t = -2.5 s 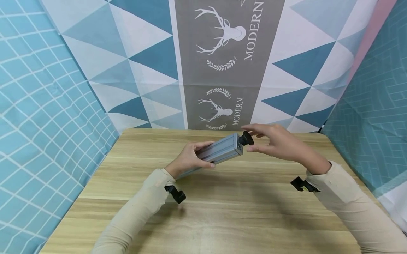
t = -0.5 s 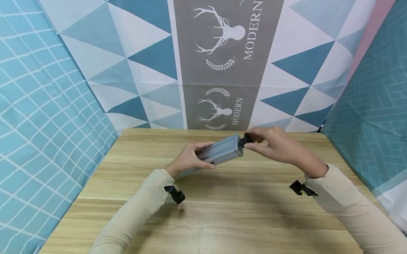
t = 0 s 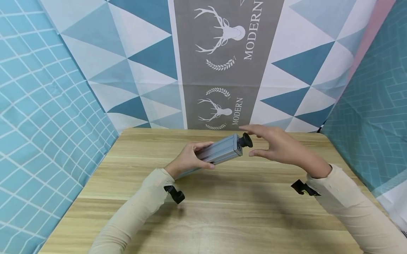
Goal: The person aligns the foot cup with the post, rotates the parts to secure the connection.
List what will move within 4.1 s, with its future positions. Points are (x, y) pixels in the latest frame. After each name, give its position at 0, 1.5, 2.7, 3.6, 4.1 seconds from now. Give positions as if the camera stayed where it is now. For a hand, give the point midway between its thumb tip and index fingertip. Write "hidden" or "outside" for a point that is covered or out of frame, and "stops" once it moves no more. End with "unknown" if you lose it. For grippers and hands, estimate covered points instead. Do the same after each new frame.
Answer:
left hand: (212, 155) (212, 157) (210, 156) (210, 156) (195, 165)

